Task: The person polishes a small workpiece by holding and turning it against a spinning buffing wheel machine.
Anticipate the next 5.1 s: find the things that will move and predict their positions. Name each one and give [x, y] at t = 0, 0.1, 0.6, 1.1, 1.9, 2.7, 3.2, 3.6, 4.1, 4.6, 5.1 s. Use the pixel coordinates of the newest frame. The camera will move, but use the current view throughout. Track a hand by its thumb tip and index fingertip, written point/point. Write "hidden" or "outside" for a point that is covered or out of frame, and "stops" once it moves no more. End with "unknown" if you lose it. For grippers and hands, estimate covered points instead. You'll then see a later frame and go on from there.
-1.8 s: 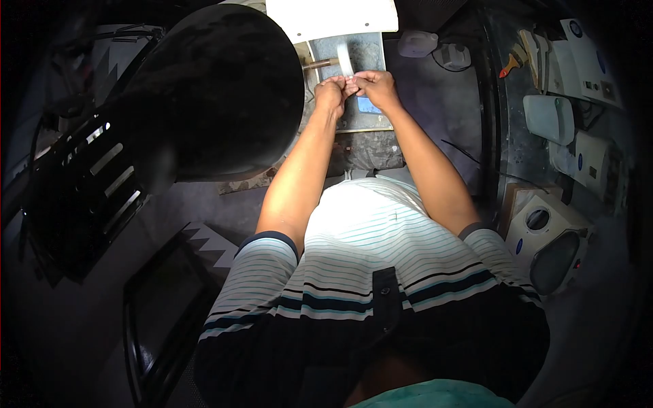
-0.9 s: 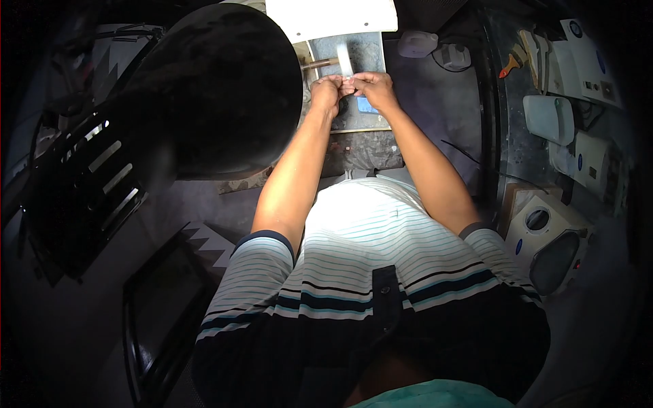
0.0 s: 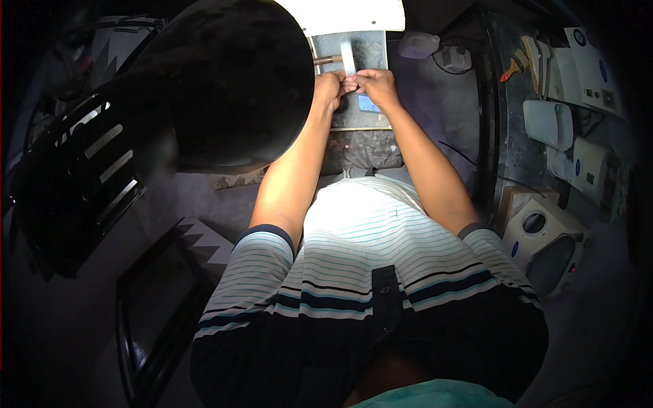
small pink denture piece: [350, 79] [351, 78] [351, 78] [350, 78] [351, 79] [351, 78] [350, 78] [351, 78] [352, 78] [342, 84] [346, 100]
left hand: [341, 73]/[350, 74] [342, 74]/[351, 75] [342, 74]/[351, 75] [341, 76]/[347, 75] [341, 74]/[347, 73] [341, 74]/[351, 76] [341, 75]/[347, 75] [342, 75]/[346, 76] [343, 73]/[350, 74] [334, 79]/[342, 81] [342, 96]/[349, 94]
right hand: [355, 75]/[353, 75] [354, 77]/[354, 76] [356, 75]/[354, 75] [353, 80]/[352, 78] [354, 77]/[353, 77] [356, 78]/[355, 77] [354, 78]/[354, 77] [353, 79]/[352, 77] [352, 78]/[352, 77] [347, 85]/[347, 84] [359, 104]/[354, 100]

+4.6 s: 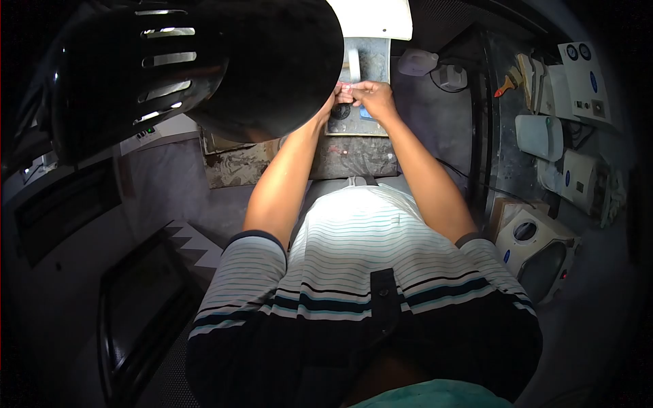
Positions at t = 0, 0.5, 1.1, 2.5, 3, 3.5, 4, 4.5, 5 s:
small pink denture piece: [347, 90] [352, 101] [377, 117] [356, 88] hidden hidden hidden hidden hidden
left hand: [339, 85]/[347, 87] [348, 97]/[355, 96] [375, 126]/[372, 106] [351, 85]/[354, 84] [350, 80]/[351, 80] [354, 83]/[356, 82] [349, 81]/[350, 81] [350, 83]/[352, 83] [352, 86]/[356, 83]
right hand: [351, 90]/[351, 89] [364, 105]/[359, 102] [383, 125]/[384, 118] [359, 87]/[357, 87] [360, 81]/[358, 84] [363, 82]/[361, 84] [357, 80]/[358, 81] [356, 85]/[357, 86] [356, 85]/[355, 86]

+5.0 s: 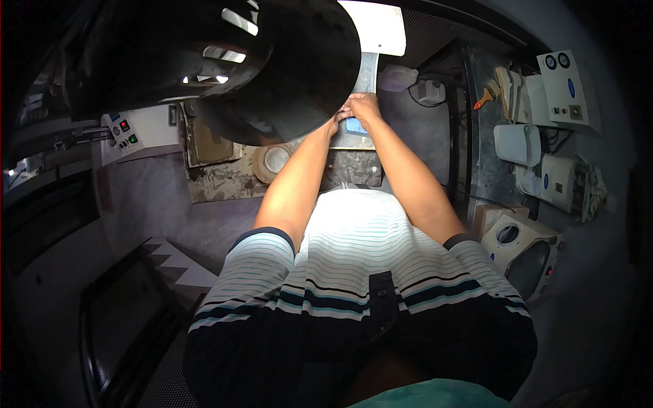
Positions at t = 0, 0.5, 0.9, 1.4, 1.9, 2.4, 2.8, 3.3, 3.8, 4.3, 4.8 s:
left hand: [339, 100]/[344, 98] [341, 96]/[344, 94] [336, 97]/[341, 95] [339, 97]/[344, 96] [339, 96]/[342, 95] [338, 95]/[329, 89] [336, 97]/[341, 99] [339, 96]/[342, 95] [331, 89]/[333, 86] [324, 87]/[329, 87] [334, 92]/[337, 90]

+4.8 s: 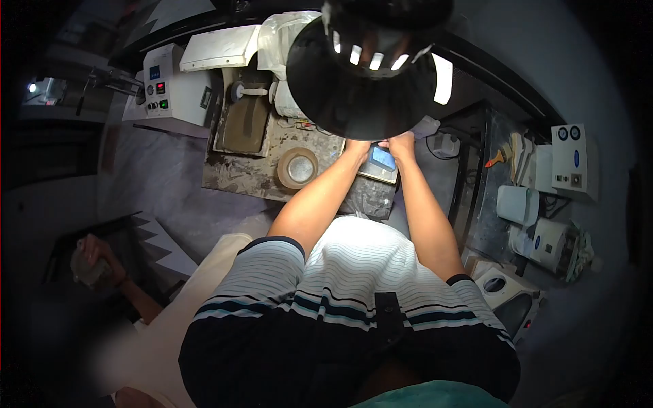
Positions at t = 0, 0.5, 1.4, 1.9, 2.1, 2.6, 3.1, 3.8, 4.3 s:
small pink denture piece: hidden [377, 131] [377, 130] [376, 130] [377, 130] [372, 131] [359, 156] [335, 201] hidden
left hand: [372, 122]/[374, 121] [374, 129]/[377, 126] [374, 129]/[376, 128] [372, 128]/[373, 128] [371, 128]/[374, 128] [364, 131]/[368, 129] [352, 183]/[352, 176] [331, 193]/[334, 191] [343, 199]/[346, 198]
right hand: [384, 128]/[381, 129] [381, 128]/[379, 129] [377, 129]/[375, 130] [378, 129]/[375, 132] [379, 130]/[377, 131] [377, 133]/[373, 134] [370, 191]/[367, 176] [350, 220]/[348, 199] [344, 296]/[346, 238]

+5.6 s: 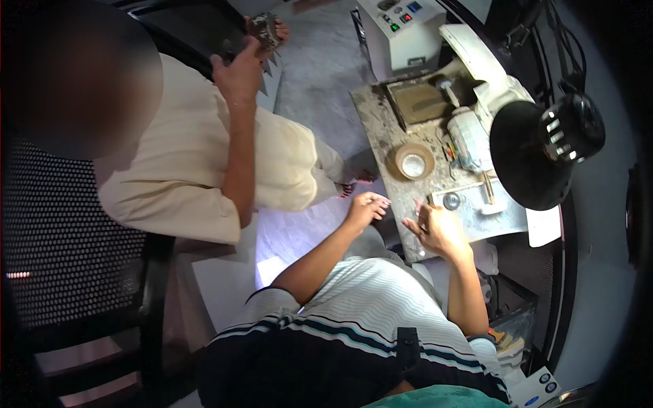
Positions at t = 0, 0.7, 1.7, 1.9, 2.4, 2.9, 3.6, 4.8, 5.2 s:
small pink denture piece: [384, 201] [407, 216] [403, 215] [402, 223] [394, 235] [400, 250] [408, 235] [479, 216] [479, 214]
left hand: [381, 202]/[386, 202] [407, 217]/[406, 220] [397, 212]/[400, 214] [396, 217]/[399, 221] [392, 226]/[392, 230] [394, 245]/[398, 246] [408, 230]/[411, 234] [479, 210]/[481, 210] [478, 212]/[480, 212]
right hand: [408, 222]/[428, 222] [408, 226]/[411, 231] [403, 220]/[401, 225] [401, 225]/[399, 230] [391, 236]/[392, 242] [399, 256]/[398, 258] [409, 241]/[406, 241] [478, 215]/[474, 218] [478, 216]/[474, 218]

